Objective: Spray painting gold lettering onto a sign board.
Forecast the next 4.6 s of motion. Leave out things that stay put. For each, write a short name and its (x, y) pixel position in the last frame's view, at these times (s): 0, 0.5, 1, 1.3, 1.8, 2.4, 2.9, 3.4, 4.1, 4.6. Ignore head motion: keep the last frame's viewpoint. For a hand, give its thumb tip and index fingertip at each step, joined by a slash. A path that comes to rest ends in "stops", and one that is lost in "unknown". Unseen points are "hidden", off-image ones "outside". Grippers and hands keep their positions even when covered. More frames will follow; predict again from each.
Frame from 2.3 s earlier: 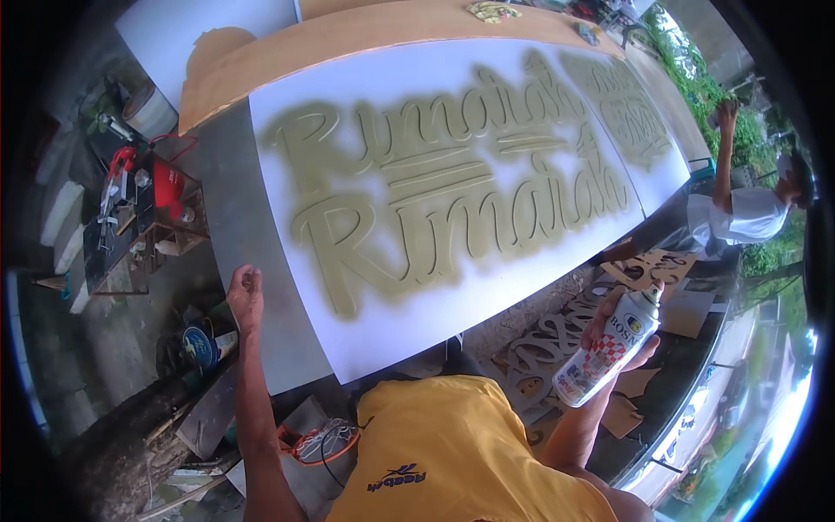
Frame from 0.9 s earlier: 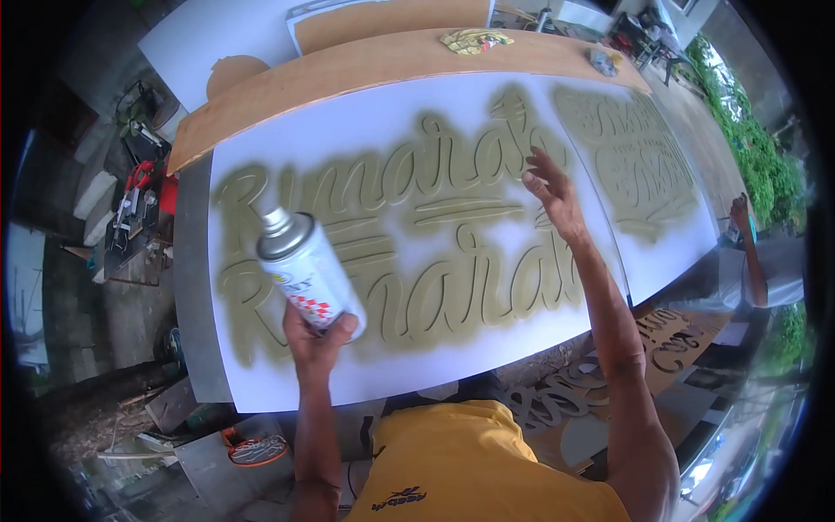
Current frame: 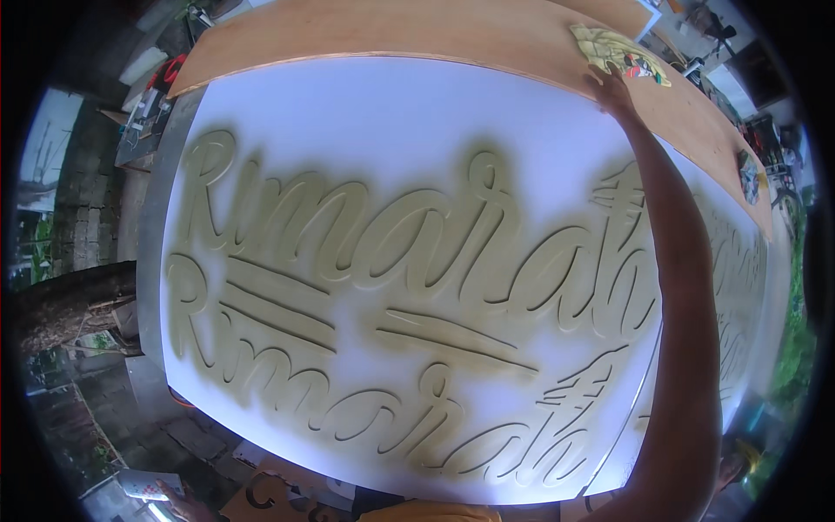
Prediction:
white spray paint can: (149, 487) (152, 491) (152, 471) (141, 480) (136, 470) (141, 488) (135, 471) (110, 429) (112, 402) (115, 385)
yellow cloth rag: (620, 54) (621, 52) (540, 92) (584, 35) hidden (121, 495) (115, 480) (89, 433) (101, 374) (135, 305)
left hand: (158, 477)/(157, 471) (164, 471)/(164, 467) (158, 468)/(161, 465) (151, 485)/(151, 476) (143, 466)/(140, 457) (150, 491)/(146, 492) (143, 473)/(137, 475) (117, 437)/(114, 431) (118, 420)/(118, 398) (118, 404)/(121, 379)
right hand: (583, 74)/(590, 61) (585, 73)/(590, 62) (570, 96)/(565, 67) (613, 15)/(593, 7) unknown

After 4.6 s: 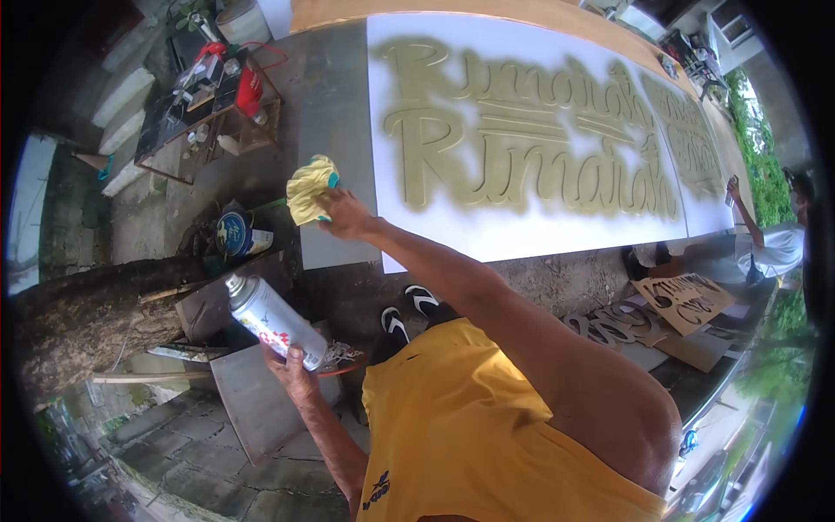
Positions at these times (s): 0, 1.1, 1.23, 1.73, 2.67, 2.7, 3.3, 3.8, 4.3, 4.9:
white spray paint can: (277, 322) (608, 294) (677, 293) (697, 325) (734, 236) (733, 232) (717, 216) (705, 207) (698, 228) (696, 199)
left hand: (298, 345)/(278, 318) (570, 307)/(568, 284) (571, 298)/(565, 284) (411, 314)/(411, 319) (484, 331)/(484, 335) (487, 333)/(487, 336) (518, 343)/(521, 348) (559, 328)/(562, 332) (536, 344)/(537, 349) (532, 347)/(532, 352)
right hand: (323, 219)/(320, 192) (622, 289)/(643, 246) (701, 291)/(704, 271) (733, 321)/(722, 300) (752, 237)/(746, 205) (749, 232)/(743, 202) (734, 201)/(721, 183) (718, 188)/(712, 179) (692, 213)/(699, 198) (692, 183)/(702, 170)

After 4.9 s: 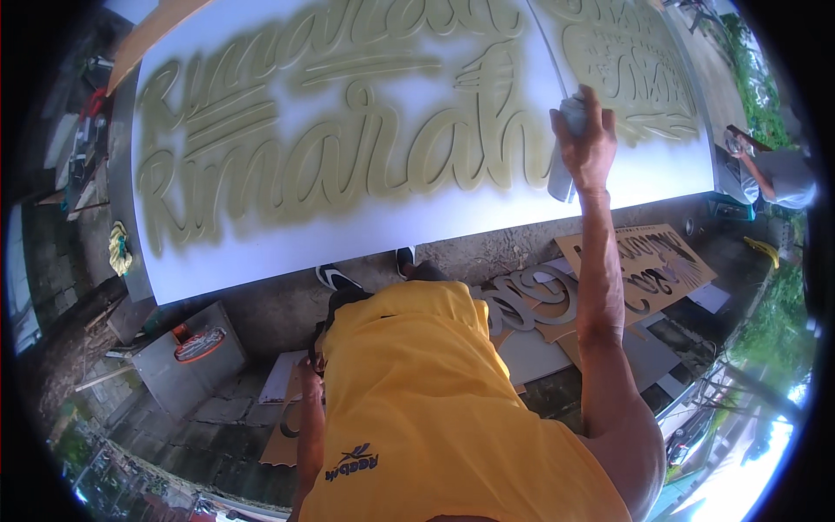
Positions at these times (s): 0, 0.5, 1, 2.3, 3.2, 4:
white spray paint can: (566, 149) (553, 162) (555, 157) (580, 193) (572, 217) (574, 258)
left hand: (312, 353)/(314, 358) (310, 348)/(313, 352) (302, 344)/(307, 350) (298, 334)/(303, 342) (294, 330)/(300, 332) (292, 321)/(298, 324)
right hand: (555, 115)/(581, 86) (532, 134)/(551, 97) (536, 130)/(557, 95) (566, 162)/(588, 131) (559, 191)/(585, 160) (563, 233)/(589, 206)

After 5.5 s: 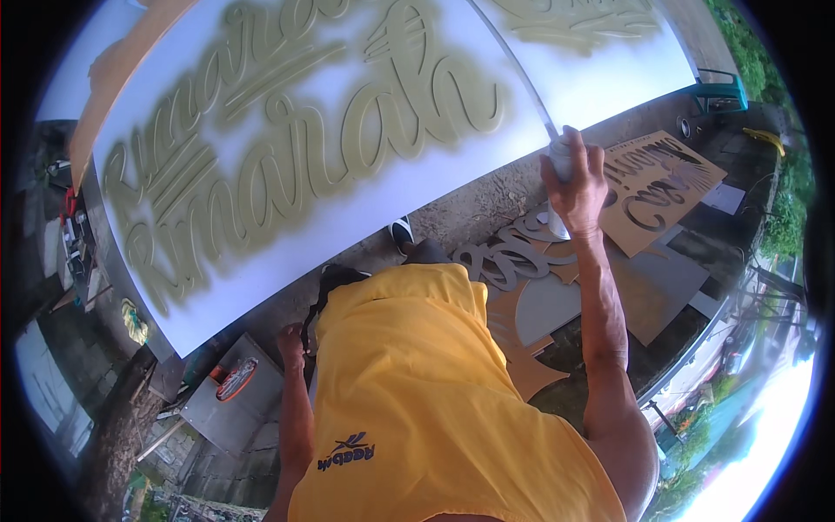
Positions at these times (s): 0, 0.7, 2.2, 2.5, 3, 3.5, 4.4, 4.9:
white spray paint can: (560, 187) (530, 226) (450, 268) (441, 274) (438, 277) (446, 267) (495, 277) (544, 312)
left hand: (298, 325)/(303, 323) (285, 329)/(290, 332) (264, 351)/(266, 349) (269, 357)/(271, 358) (267, 350)/(268, 349) (259, 346)/(262, 348) (270, 344)/(273, 344) (282, 346)/(289, 349)
right hand: (546, 161)/(567, 129) (518, 198)/(547, 170) (445, 232)/(489, 211) (437, 242)/(475, 220) (428, 245)/(460, 220) (440, 235)/(481, 214) (523, 252)/(567, 245) (586, 333)/(582, 279)

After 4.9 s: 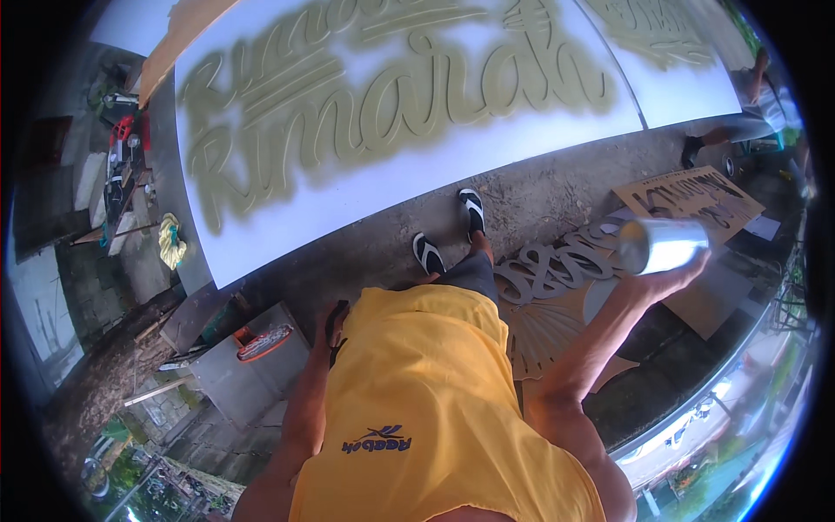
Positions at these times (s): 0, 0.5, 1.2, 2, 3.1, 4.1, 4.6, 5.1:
white spray paint can: (663, 245) (586, 244) (516, 226) (664, 237) (610, 55) (610, 37) (597, 20) (600, 10)
left hand: (338, 304)/(345, 309) (344, 311)/(348, 314) (343, 326)/(346, 328) (359, 324)/(357, 319) (375, 301)/(373, 301) (392, 301)/(391, 298) (378, 317)/(375, 316) (379, 311)/(379, 310)
right hand: (703, 255)/(689, 219) (617, 220)/(644, 210) (501, 200)/(529, 169) (706, 236)/(706, 215) (591, 29)/(608, 5) (596, 15)/outside outside outside

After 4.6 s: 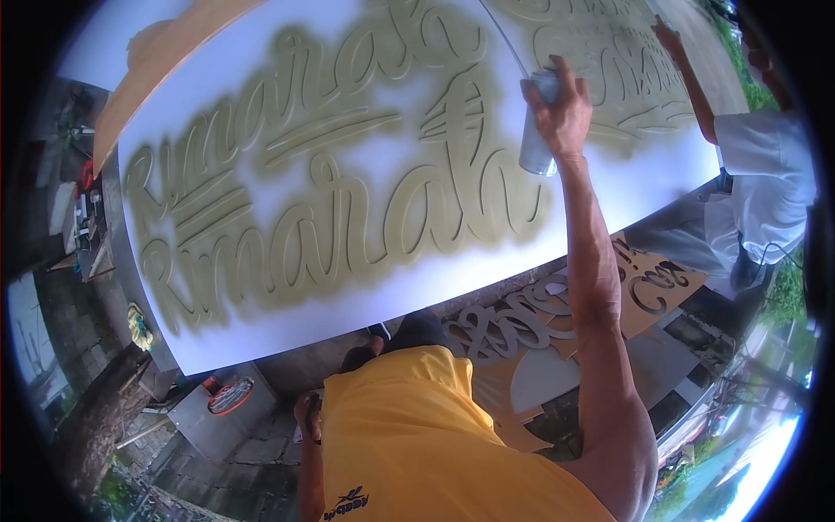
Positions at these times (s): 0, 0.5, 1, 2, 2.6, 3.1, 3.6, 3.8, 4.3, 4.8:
white spray paint can: (540, 121) (549, 99) (624, 183) (467, 371) (470, 392) (530, 411) (551, 408) (540, 402) (453, 314) (468, 290)
left hand: (318, 395)/(316, 392) (317, 393)/(317, 392) (319, 392)/(321, 394) (306, 384)/(312, 385) (296, 396)/(297, 391) (300, 395)/(300, 390) (297, 393)/(300, 391) (298, 398)/(302, 394) (297, 393)/(298, 391) (295, 392)/(298, 390)
right hand: (526, 87)/(553, 58) (530, 65)/(555, 37) (677, 169)/(655, 132) (529, 383)/(548, 309) (515, 403)/(533, 352) (568, 423)/(583, 384) (594, 419)/(589, 381) (569, 411)/(594, 376) (447, 283)/(492, 261) (459, 256)/(498, 231)

